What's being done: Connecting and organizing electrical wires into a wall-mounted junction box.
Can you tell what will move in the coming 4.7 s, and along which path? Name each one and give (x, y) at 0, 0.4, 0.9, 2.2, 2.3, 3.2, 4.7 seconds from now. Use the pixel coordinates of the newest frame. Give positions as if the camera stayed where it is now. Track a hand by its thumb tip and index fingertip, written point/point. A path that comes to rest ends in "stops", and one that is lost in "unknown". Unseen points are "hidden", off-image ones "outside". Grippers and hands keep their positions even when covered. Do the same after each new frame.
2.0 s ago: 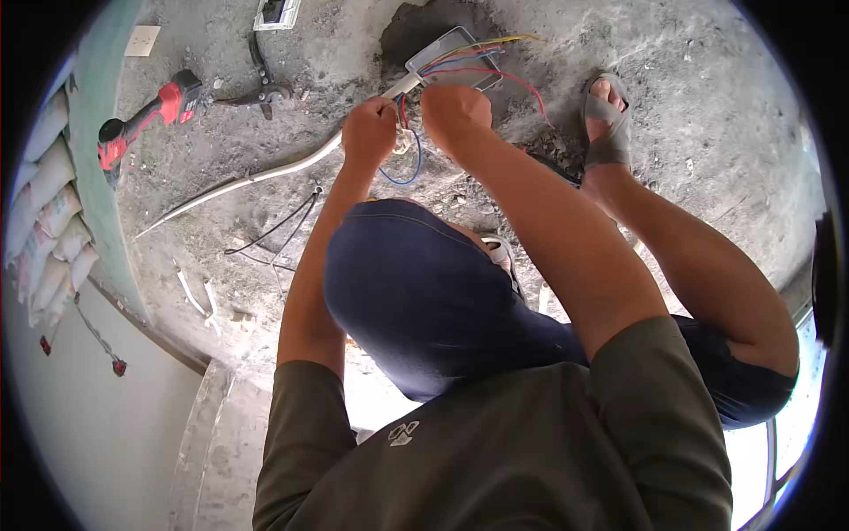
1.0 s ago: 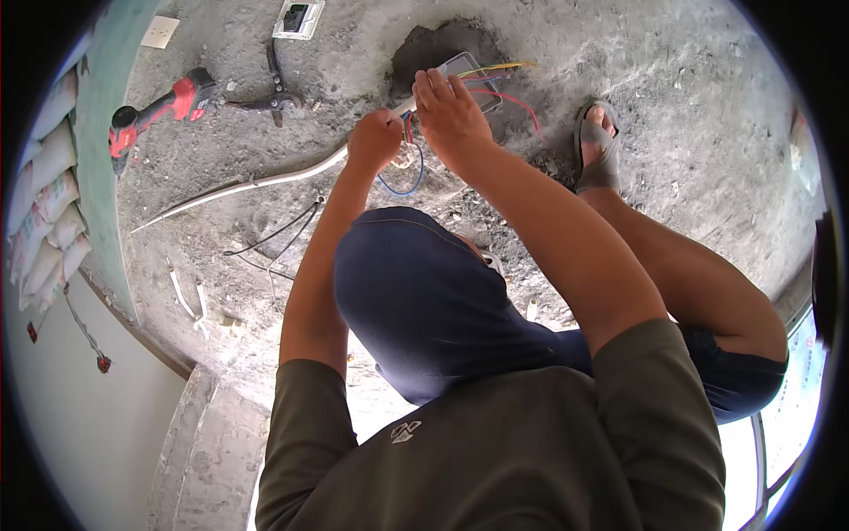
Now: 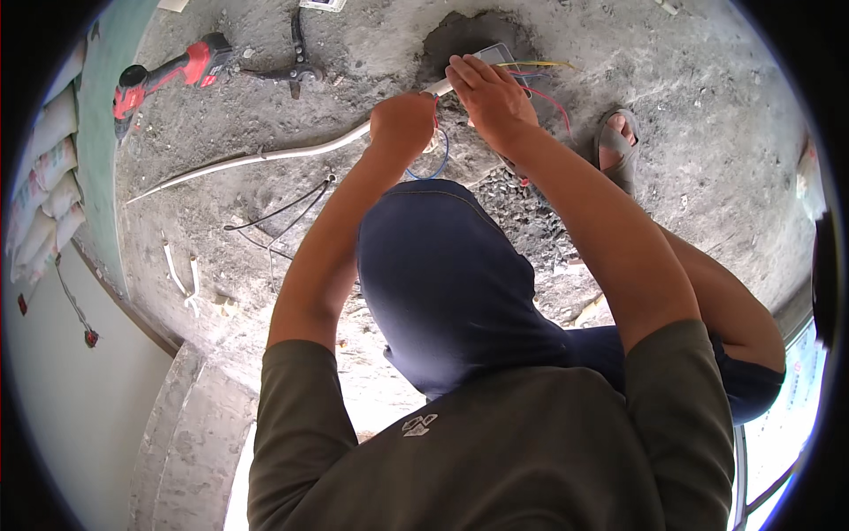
right hand: (473, 96)/(454, 68) (472, 93)/(452, 66) (479, 93)/(456, 64) (478, 104)/(454, 67) (473, 108)/(450, 71) (476, 100)/(452, 68) (476, 116)/(477, 112)

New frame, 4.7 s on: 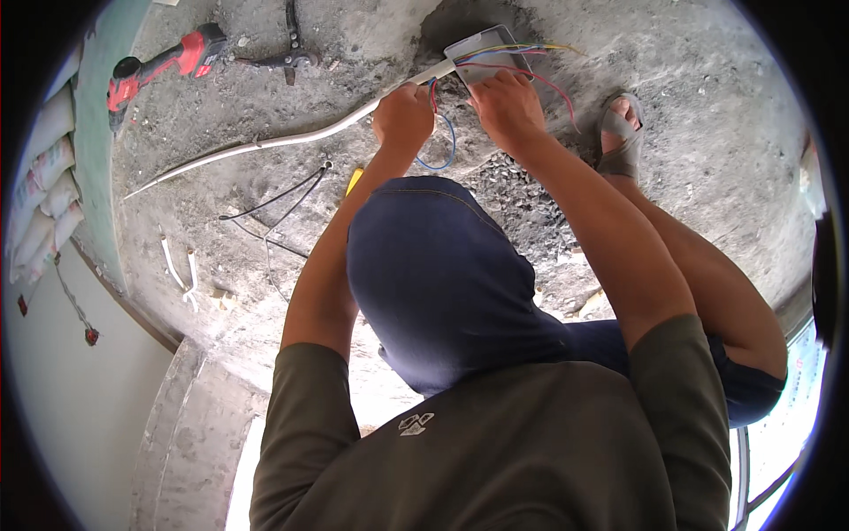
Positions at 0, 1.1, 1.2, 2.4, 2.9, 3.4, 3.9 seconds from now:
blue electrical wire: (452, 141) (452, 143) (454, 144) (435, 141) (443, 140) stops
left hand: (424, 88)/(416, 91) (424, 91)/(420, 97) (424, 91)/(419, 96) (405, 100)/(414, 103) (416, 99)/(416, 108) (416, 96)/(419, 103) (414, 96)/(413, 96)

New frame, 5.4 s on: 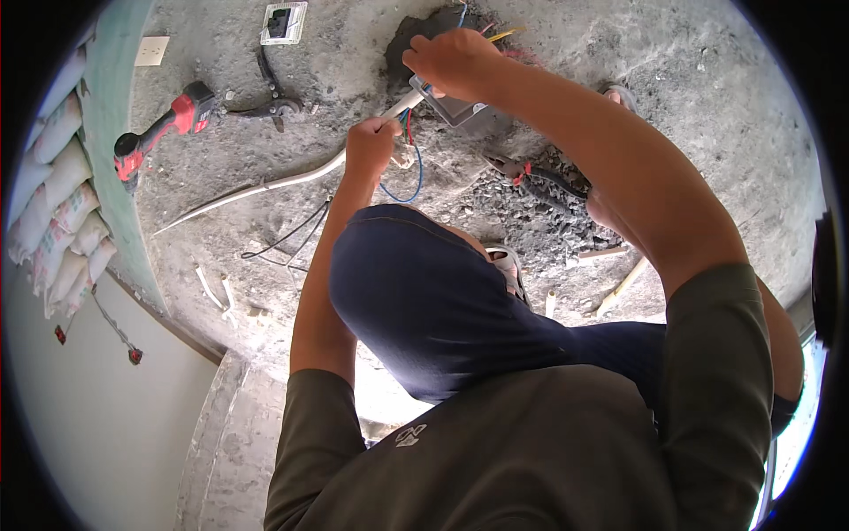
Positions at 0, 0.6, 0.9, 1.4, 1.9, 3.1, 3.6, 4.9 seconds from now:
gray square junction box: (455, 102) (455, 102) (455, 102) (455, 102) (455, 76) (460, 78) stops
blue electrical wire: (421, 162) (424, 164) (428, 160) (433, 159) (435, 159) (437, 162) (445, 156) (445, 158)
right hand: (439, 74)/(427, 61) (431, 69)/(425, 62) (441, 70)/(430, 60) (445, 61)/(441, 49) (445, 105)/(455, 96) (450, 117)/(449, 105) stops

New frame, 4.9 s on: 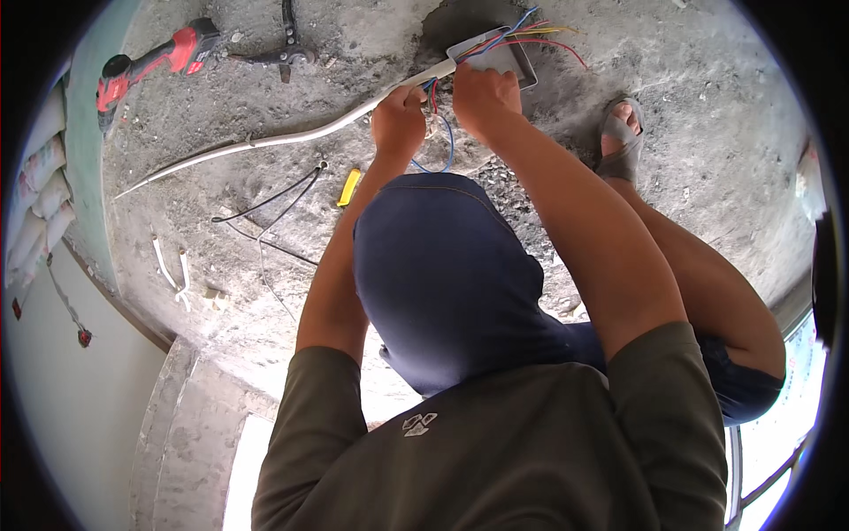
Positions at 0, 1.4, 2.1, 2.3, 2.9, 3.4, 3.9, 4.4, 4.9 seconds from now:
blue electrical wire: (451, 138) (441, 136) (440, 137) (442, 135) (443, 137) (448, 140) (445, 140) (442, 142) (425, 137)
left hand: (413, 96)/(419, 96) (411, 88)/(409, 97) (412, 92)/(417, 100) (408, 92)/(418, 98) (415, 92)/(422, 101) (410, 91)/(418, 94) (413, 91)/(414, 90) (402, 100)/(413, 103) (405, 95)/(402, 98)
right hand: (469, 100)/(468, 86) (489, 119)/(482, 100) (499, 113)/(498, 96) (478, 101)/(484, 86) (470, 93)/(469, 84) (470, 97)/(468, 87) (472, 102)/(472, 92) (467, 103)/(469, 96) (459, 106)/(462, 100)

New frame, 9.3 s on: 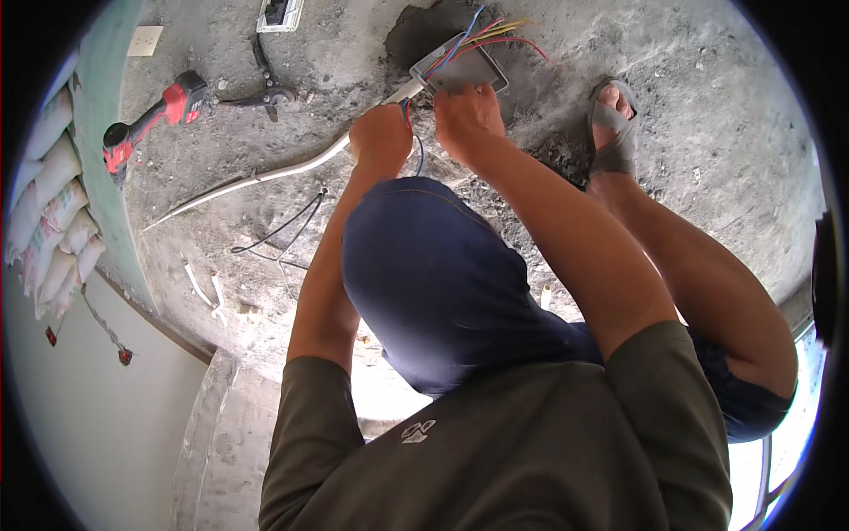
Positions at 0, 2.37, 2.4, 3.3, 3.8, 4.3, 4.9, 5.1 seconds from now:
red and black pliers: hidden (480, 117) (478, 115) (473, 105) (475, 106) (465, 120) (468, 113) (461, 118)
right hand: (448, 115)/(450, 107) (481, 136)/(485, 144) (480, 137)/(484, 143) (479, 119)/(484, 123) (476, 120)/(479, 126) (461, 128)/(464, 130) (460, 132)/(468, 139) (455, 133)/(469, 134)

